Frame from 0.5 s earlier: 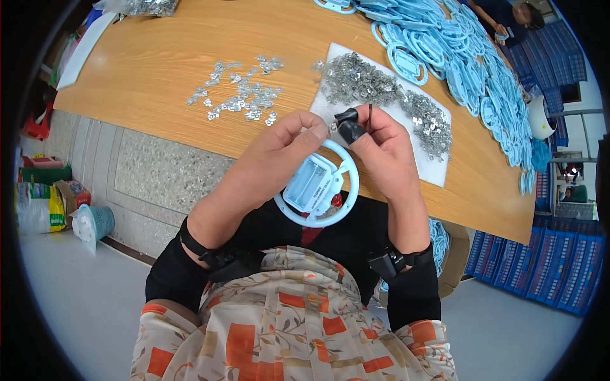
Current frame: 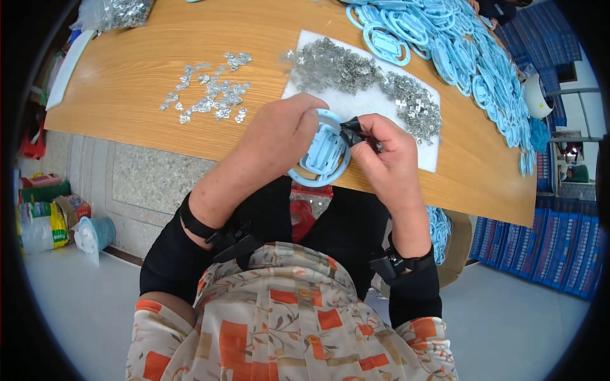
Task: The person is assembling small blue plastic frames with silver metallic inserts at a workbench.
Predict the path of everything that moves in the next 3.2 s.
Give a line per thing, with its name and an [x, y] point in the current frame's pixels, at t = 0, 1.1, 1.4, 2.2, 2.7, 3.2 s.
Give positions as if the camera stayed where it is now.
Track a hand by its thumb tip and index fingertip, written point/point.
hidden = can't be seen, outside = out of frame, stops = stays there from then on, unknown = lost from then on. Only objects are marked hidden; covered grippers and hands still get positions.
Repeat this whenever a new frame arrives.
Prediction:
light blue oval plastic frame: [321, 149] [322, 149] [322, 149] [318, 146] [347, 179] [339, 173]
thin dark metal pick tool: [377, 146] hidden hidden hidden [385, 149] [392, 160]
left hand: [311, 113]/[318, 109] [314, 112]/[318, 108] [315, 113]/[318, 109] [312, 109]/[320, 107] [335, 153]/[348, 133] [349, 163]/[370, 177]
right hand: [354, 145]/[353, 132] [362, 160]/[353, 141] [358, 158]/[355, 146] [373, 151]/[373, 146] [384, 173]/[371, 175] [368, 179]/[376, 155]

